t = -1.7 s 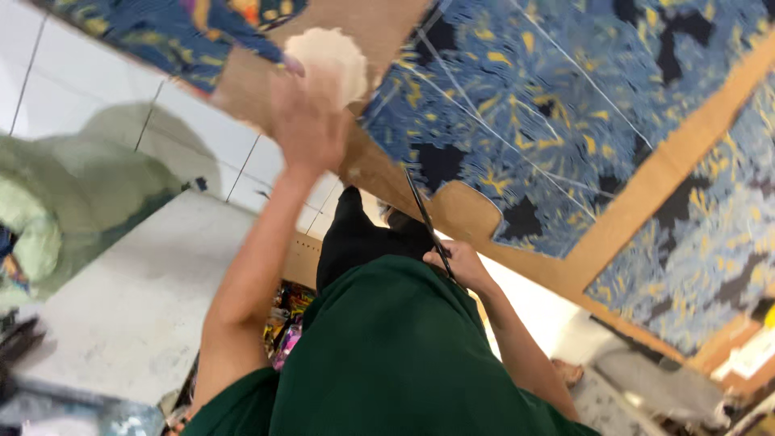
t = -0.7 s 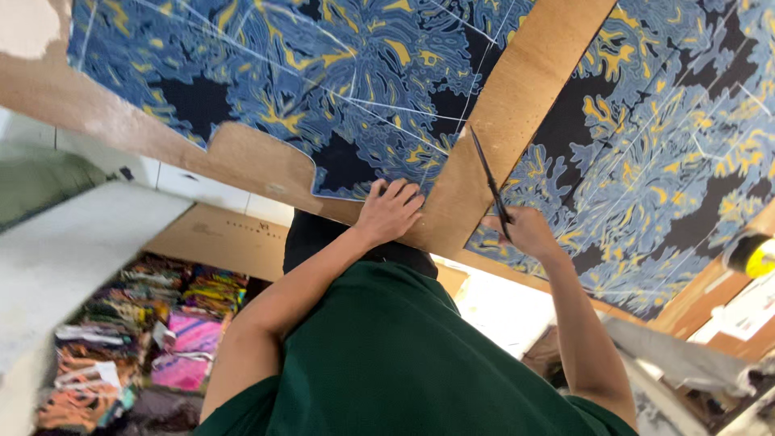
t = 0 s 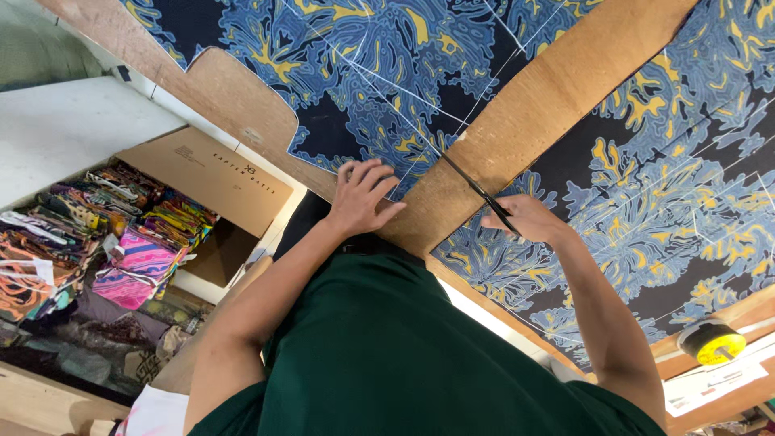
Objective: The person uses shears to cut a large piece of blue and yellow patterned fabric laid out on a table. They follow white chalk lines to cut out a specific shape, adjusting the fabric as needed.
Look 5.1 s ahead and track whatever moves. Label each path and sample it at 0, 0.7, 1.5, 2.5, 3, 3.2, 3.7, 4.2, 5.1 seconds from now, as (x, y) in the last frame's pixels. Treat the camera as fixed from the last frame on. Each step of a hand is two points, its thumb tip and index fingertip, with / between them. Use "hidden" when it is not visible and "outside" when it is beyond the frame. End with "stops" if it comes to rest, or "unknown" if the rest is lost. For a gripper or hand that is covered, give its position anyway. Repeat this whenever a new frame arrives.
black tailor's shears: (482, 194) (476, 187) (438, 154) (387, 107) (359, 81) (351, 73) (323, 50) (279, 17) outside
left hand: (399, 199)/(396, 179) (392, 186)/(399, 160) (386, 186)/(392, 157) (382, 184)/(387, 156) stops
right hand: (481, 222)/(498, 229) (473, 216)/(486, 221) (437, 185)/(454, 191) (384, 137)/(408, 149) (355, 109)/(381, 124) (350, 107)/(380, 120) (321, 83)/(353, 99) (283, 51)/(318, 72) outside/(267, 18)

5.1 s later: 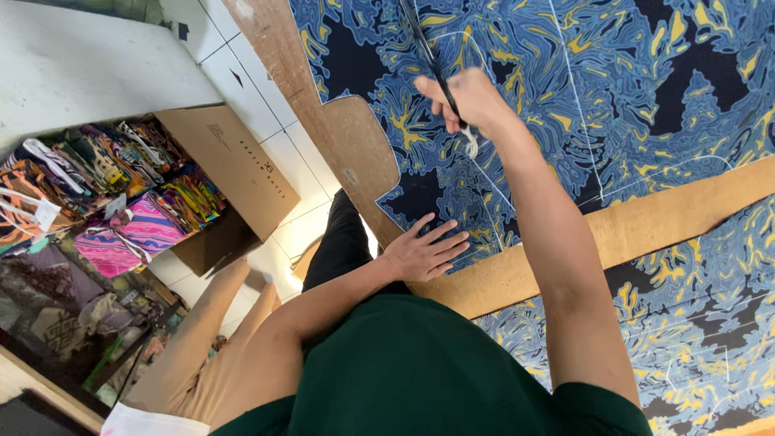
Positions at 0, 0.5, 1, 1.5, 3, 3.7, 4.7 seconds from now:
black tailor's shears: (430, 58) (416, 26) outside (442, 66) (408, 312) (403, 304) (425, 292)
left hand: (451, 264)/(467, 242) (451, 265)/(467, 243) (450, 265)/(467, 243) (448, 267)/(463, 248) (429, 242)/(464, 237) (454, 270)/(486, 266) (453, 265)/(491, 253)
right hand: (418, 77)/(439, 105) (401, 42)/(422, 75) (386, 10)/(409, 47) (423, 92)/(445, 114) (382, 311)/(371, 315) (385, 310)/(375, 316) (402, 298)/(389, 307)

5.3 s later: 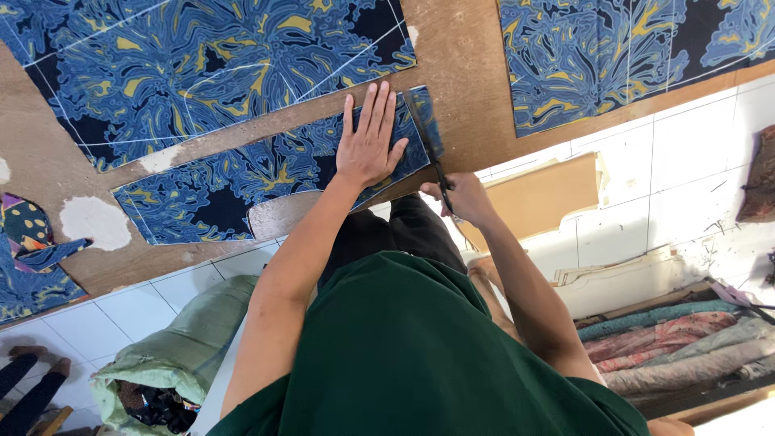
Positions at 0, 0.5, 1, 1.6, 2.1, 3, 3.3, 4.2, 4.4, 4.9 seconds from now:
black tailor's shears: (431, 154) (485, 157) (391, 179) (232, 291) (256, 295) (155, 278) (156, 280) (138, 247) (135, 263) (60, 224)
narrow blue fabric offcut: (427, 117) (445, 111) (48, 258) hidden hidden hidden hidden hidden hidden hidden
narrow blue fabric offcut: hidden hidden hidden hidden hidden (123, 217) (123, 216) (120, 221) (82, 245) hidden
left hand: (406, 139)/(389, 91) (449, 135)/(450, 124) (55, 260)/(52, 253) (116, 261)/(115, 252) (140, 276)/(145, 269) (133, 241)/(141, 244) (133, 241)/(141, 244) (127, 245)/(136, 248) (79, 265)/(83, 265) (9, 281)/outside
right hand: (423, 188)/(441, 202) (464, 201)/(471, 204) (374, 222)/(392, 226) (222, 314)/(243, 321) (246, 321)/(258, 329) (138, 301)/(157, 309) (140, 308)/(161, 318) (114, 273)/(140, 283) (111, 293)/(145, 298) (36, 273)/(78, 265)

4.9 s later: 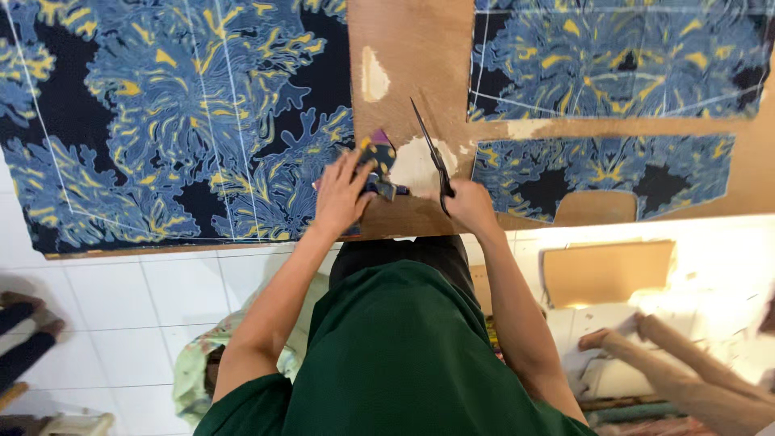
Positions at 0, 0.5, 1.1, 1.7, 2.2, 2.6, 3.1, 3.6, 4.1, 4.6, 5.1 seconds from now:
black tailor's shears: (436, 157) (405, 52) (407, 78) (414, 74) stops
small fabric yoke piece with neckline and colorful underside: (602, 167) (602, 167) (602, 167) (602, 167) (602, 167) (581, 159) (599, 163) (544, 182) (529, 175) (545, 181) outside
bunch of colorful fabric scraps: (369, 170) (357, 231) outside hidden hidden hidden hidden hidden hidden hidden hidden
left hand: (375, 196)/(372, 161) (347, 256)/(342, 247) outside (364, 279)/(362, 264) (476, 248)/(475, 233) (541, 254)/(537, 242) (522, 205)/(519, 195) (511, 163)/(517, 169) (486, 178)/(481, 169) (469, 202)/(466, 194) (520, 176)/(518, 170)
right hand: (423, 195)/(444, 200) (393, 106)/(429, 92) (403, 133)/(420, 126) (482, 261)/(490, 261) (697, 211)/(726, 210) (719, 174)/(736, 174) (719, 171)/(728, 167) (630, 196)/(641, 157) (606, 174)/(619, 165) (621, 179)/(619, 168) outside

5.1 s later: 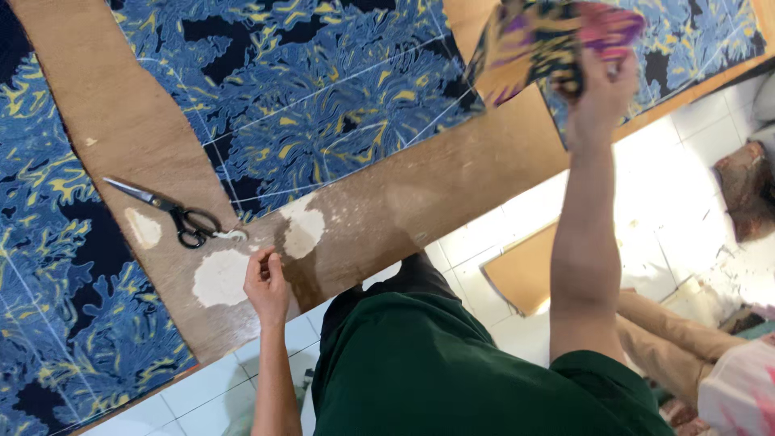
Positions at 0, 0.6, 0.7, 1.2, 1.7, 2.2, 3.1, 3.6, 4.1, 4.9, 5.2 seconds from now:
large blue and yellow fabric panel: (303, 79) (303, 79) (303, 79) (321, 85) (329, 101) (333, 120) (334, 100) (334, 97) (329, 101) (350, 104) (346, 99)
small fabric yoke piece with neckline and colorful underside: (551, 48) (574, 53) stops
left hand: (274, 257)/(274, 251) (293, 181)/(278, 165) (300, 131)/(282, 109) (302, 72)/(286, 48) (294, 142)/(273, 123) (398, 166)/(387, 141) (301, 235)/(267, 232) (296, 239)/(263, 245) (283, 245)/(265, 253) (258, 252)/(256, 261) (197, 208)/(174, 223)
right hand: (582, 60)/(594, 50) (485, 82)/(493, 67) (429, 67)/(435, 38) (423, 43)/(442, 12) (415, 94)/(424, 62) (418, 148)/(423, 115) (485, 140)/(510, 123) (489, 150)/(496, 138) (490, 151)/(504, 141) (501, 145)/(514, 146) (512, 134)/(524, 133)

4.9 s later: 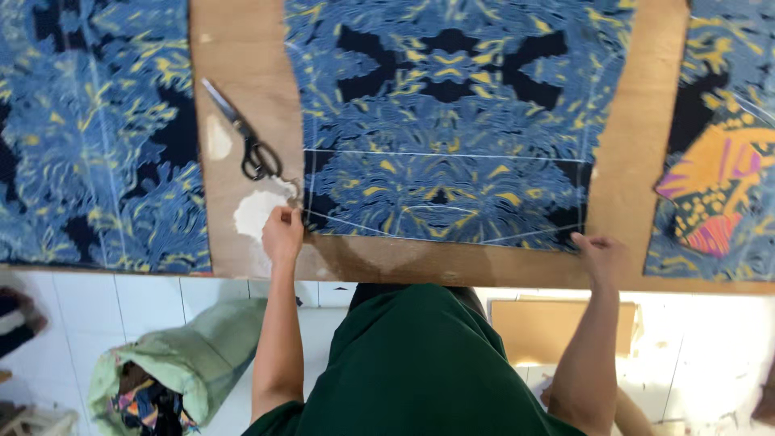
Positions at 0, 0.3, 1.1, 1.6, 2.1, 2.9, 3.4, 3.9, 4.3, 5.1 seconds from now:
black tailor's shears: (246, 133) (247, 133) (410, 179) (576, 265) (567, 301) (570, 294) (572, 271) (575, 246) (575, 234) (573, 204)
left hand: (293, 206)/(288, 212) (260, 144)/(234, 147) (432, 185)/(435, 185) (601, 238)/(604, 212) (597, 217)/(608, 186) (593, 218)/(611, 192) (593, 217)/(608, 188) (591, 170)/(596, 137) (589, 168)/(597, 138) (603, 86)/(616, 55)
right hand: (573, 231)/(586, 239) (592, 231)/(604, 237) (462, 257)/(460, 245) (586, 293)/(581, 291) (589, 327)/(588, 336) (583, 310)/(586, 328) (584, 288)/(583, 304) (586, 268)/(595, 290) (587, 246)/(587, 267) (585, 216)/(586, 237)

